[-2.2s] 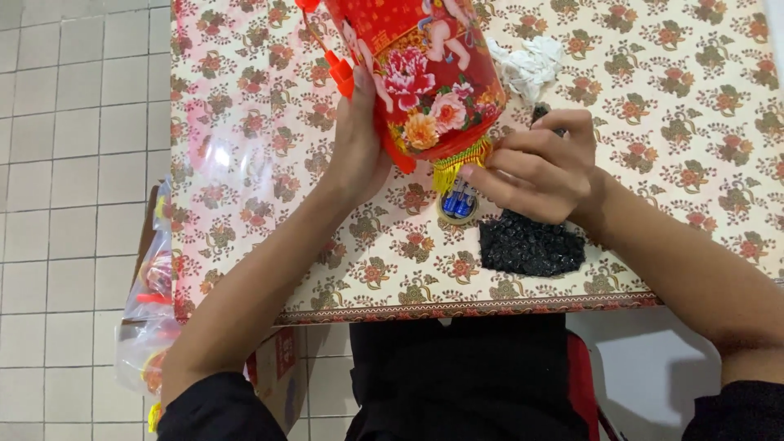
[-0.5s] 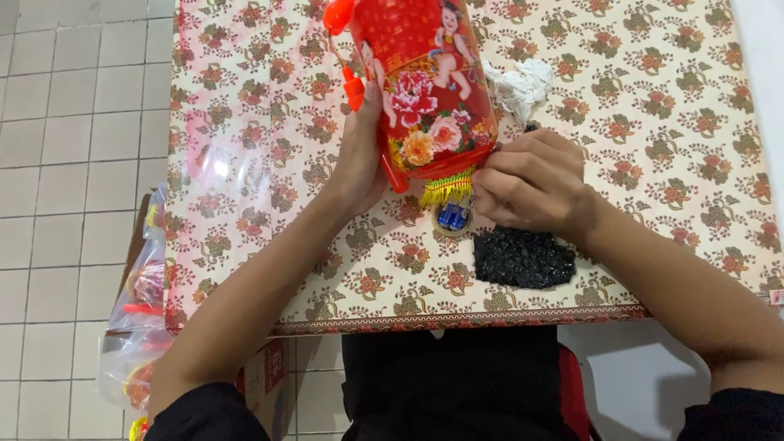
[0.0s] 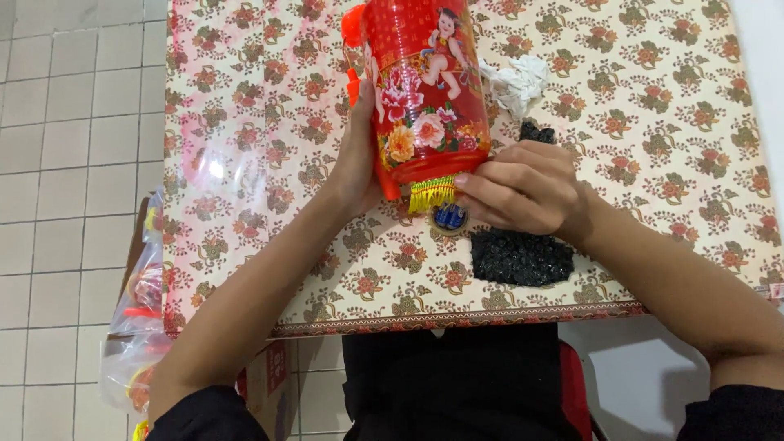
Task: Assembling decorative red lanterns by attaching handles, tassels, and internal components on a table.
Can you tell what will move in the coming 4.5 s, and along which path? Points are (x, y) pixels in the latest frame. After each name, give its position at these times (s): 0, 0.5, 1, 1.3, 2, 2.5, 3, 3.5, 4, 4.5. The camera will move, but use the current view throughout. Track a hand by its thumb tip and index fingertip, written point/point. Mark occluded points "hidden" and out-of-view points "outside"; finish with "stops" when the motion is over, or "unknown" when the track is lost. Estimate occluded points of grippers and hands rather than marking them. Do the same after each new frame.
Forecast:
large red floral lantern: (426, 86) (428, 89) (424, 79) (407, 80) (403, 85) (358, 70) (385, 74) (353, 59) (366, 68) (433, 103)
left hand: (370, 85)/(420, 95) (373, 87)/(423, 98) (368, 83)/(417, 90) (360, 91)/(391, 79) (332, 95)/(399, 76) (292, 83)/(354, 50) (345, 107)/(362, 81) (312, 100)/(327, 64) (314, 107)/(345, 67) (384, 121)/(391, 116)
right hand: (459, 197)/(464, 185) (470, 201)/(467, 203) (464, 213)/(484, 199) (450, 188)/(483, 185) (452, 194)/(467, 162) (449, 180)/(470, 182) (444, 189)/(471, 182) (445, 183)/(467, 183) (451, 184)/(470, 181) (528, 173)/(531, 115)

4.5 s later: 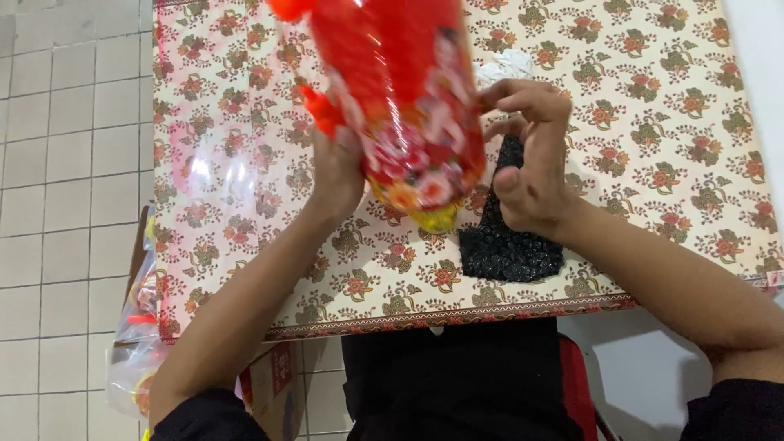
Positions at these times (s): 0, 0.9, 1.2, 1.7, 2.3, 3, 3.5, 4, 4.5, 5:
large red floral lantern: (402, 104) (403, 142) (175, 335) outside (158, 260) (181, 268) stops
red lantern in clear plastic bag: (135, 385) (135, 385) (135, 385) (135, 385) (135, 385) (131, 423) (121, 393) (160, 315) (190, 344) (190, 344)
cardboard box of small lanterns: hidden outside outside outside outside outside outside outside outside (233, 423)
left hand: (357, 124)/(368, 118) (286, 170)/(304, 130) (92, 387)/(70, 332) outside/(21, 437) (190, 270)/(172, 279) (165, 438)/outside (141, 417)/(111, 423) (195, 332)/(131, 346) outside outside
right hand: (501, 170)/(504, 112) (445, 216)/(489, 107) (256, 407)/(247, 297) outside/(46, 406) (190, 280)/(167, 262) (151, 440)/(131, 382) (129, 386)/(109, 372) (164, 331)/(143, 320) (174, 419)/(158, 421) (223, 396)/(209, 379)

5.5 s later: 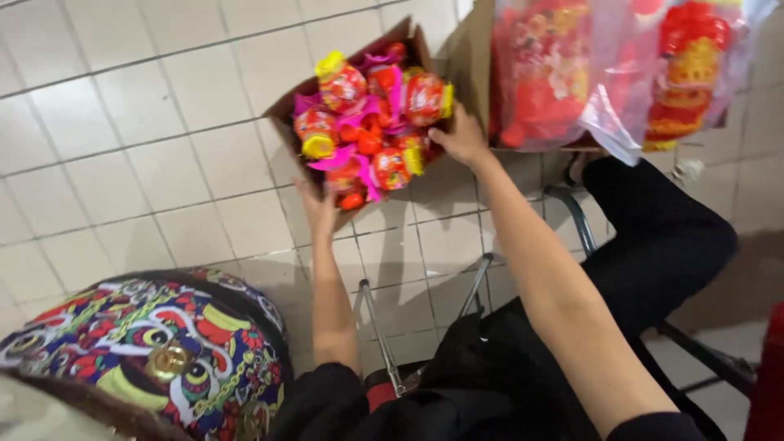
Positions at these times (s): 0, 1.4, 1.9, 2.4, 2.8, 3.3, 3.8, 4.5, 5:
cardboard box of small lanterns: (368, 123) hidden hidden hidden hidden hidden outside outside outside
small red lantern with pink roof: (423, 98) hidden outside outside outside outside outside outside outside
small red lantern with pink roof: (392, 168) hidden hidden hidden hidden outside outside outside outside

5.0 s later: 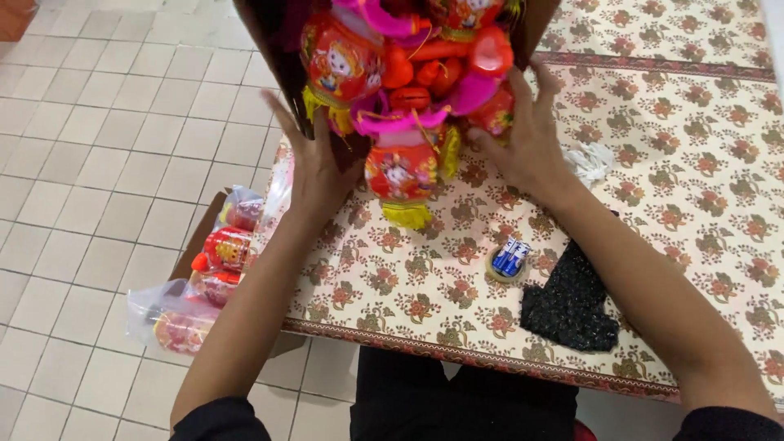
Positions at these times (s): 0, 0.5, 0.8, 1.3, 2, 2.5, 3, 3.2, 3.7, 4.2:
cardboard box of small lanterns: (398, 55) (395, 75) (401, 69) stops
small red lantern with pink roof: (492, 108) (506, 118) (507, 123) (542, 165) (565, 181) (521, 229) (612, 190) (589, 162) (542, 164) (514, 146)
small red lantern with pink roof: (402, 167) (418, 162) (420, 164) (405, 170) (404, 177) (377, 165) (372, 164) (359, 167) (328, 152) (314, 138)
orange tube lantern handle: hidden hidden hidden hidden hidden hidden (482, 254) (489, 238) (480, 238) (472, 215)
left hand: (366, 145)/(315, 103) (353, 149)/(344, 105) (351, 175)/(298, 105) (434, 208)/(462, 184) (471, 229)/(507, 198) (434, 196)/(460, 168) (423, 191)/(448, 163) (417, 199)/(409, 171) (392, 186)/(382, 153) (381, 180)/(373, 153)
right hand: (471, 125)/(507, 66) (479, 131)/(520, 81) (479, 153)/(519, 94) (520, 183)/(538, 130) (538, 218)/(553, 155) (525, 265)/(502, 208) (637, 182)/(589, 136) (640, 141)/(600, 113) (581, 136)/(537, 131) (554, 115)/(508, 121)

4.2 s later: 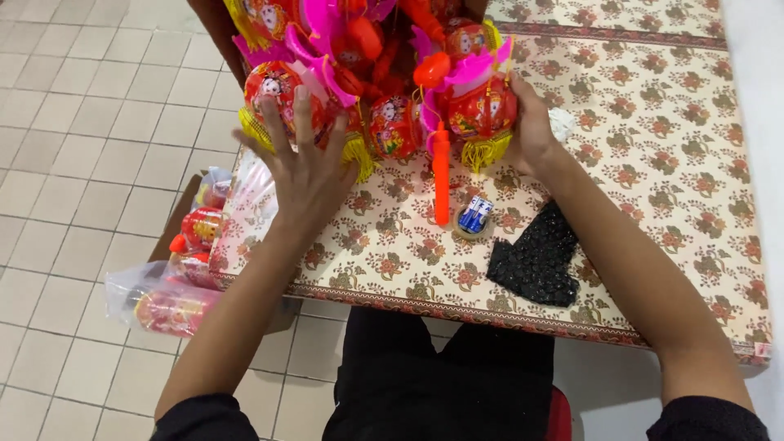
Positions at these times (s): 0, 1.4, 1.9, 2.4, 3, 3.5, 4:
small red lantern with pink roof: (478, 104) (555, 139) (555, 138) (579, 130) stops
small red lantern with pink roof: (284, 96) (348, 138) stops
orange tube lantern handle: (441, 175) (442, 166) (463, 183) (487, 190) (486, 184) stops
left hand: (354, 144)/(342, 111) (463, 193)/(473, 161) (469, 195)/(473, 187) (479, 192)/(494, 174) (493, 189)/(484, 175) (494, 196)/(488, 166) (493, 195)/(482, 170)
right hand: (513, 72)/(474, 84) (544, 153)/(552, 108) (557, 158)/(558, 118) (490, 205)/(502, 171) (492, 194)/(502, 184) (495, 188)/(505, 175) (503, 187)/(509, 174)

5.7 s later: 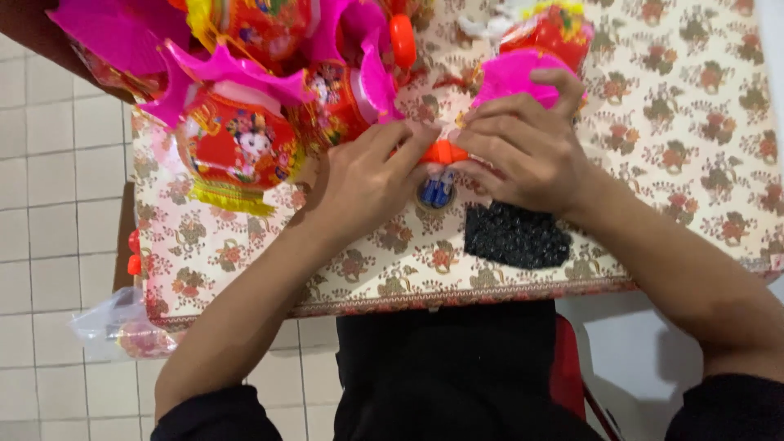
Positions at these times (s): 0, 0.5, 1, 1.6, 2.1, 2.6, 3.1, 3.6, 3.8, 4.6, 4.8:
orange tube lantern handle: (432, 152) (427, 153) (430, 148) (407, 157) (417, 170) (428, 151) (438, 160) (437, 163) (436, 160) (431, 149) (436, 160)
blue and white battery: (440, 189) (440, 189) (440, 189) (440, 189) (440, 189) (439, 194) (477, 154) (470, 166) (453, 160) hidden hidden
blue and white battery: (430, 187) (430, 187) (430, 187) (430, 187) (430, 187) (430, 187) (430, 187) (430, 187) (430, 187) (510, 160) (486, 163)
left hand: (445, 156)/(435, 133) (440, 159)/(427, 142) (447, 160)/(437, 126) (425, 176)/(429, 163) (445, 181)/(449, 158) (435, 168)/(449, 125) (443, 170)/(449, 140) (443, 170)/(455, 137) (442, 170)/(450, 137) (441, 161)/(445, 123) (449, 169)/(452, 134)
right hand: (443, 150)/(460, 145) (439, 149)/(455, 144) (446, 136)/(453, 139) (460, 128)/(472, 120) (431, 175)/(437, 149) (430, 185)/(447, 157) (472, 167)/(498, 148) (451, 174)/(472, 150) (461, 186)/(454, 137) (497, 167)/(533, 159) (477, 163)/(495, 153)

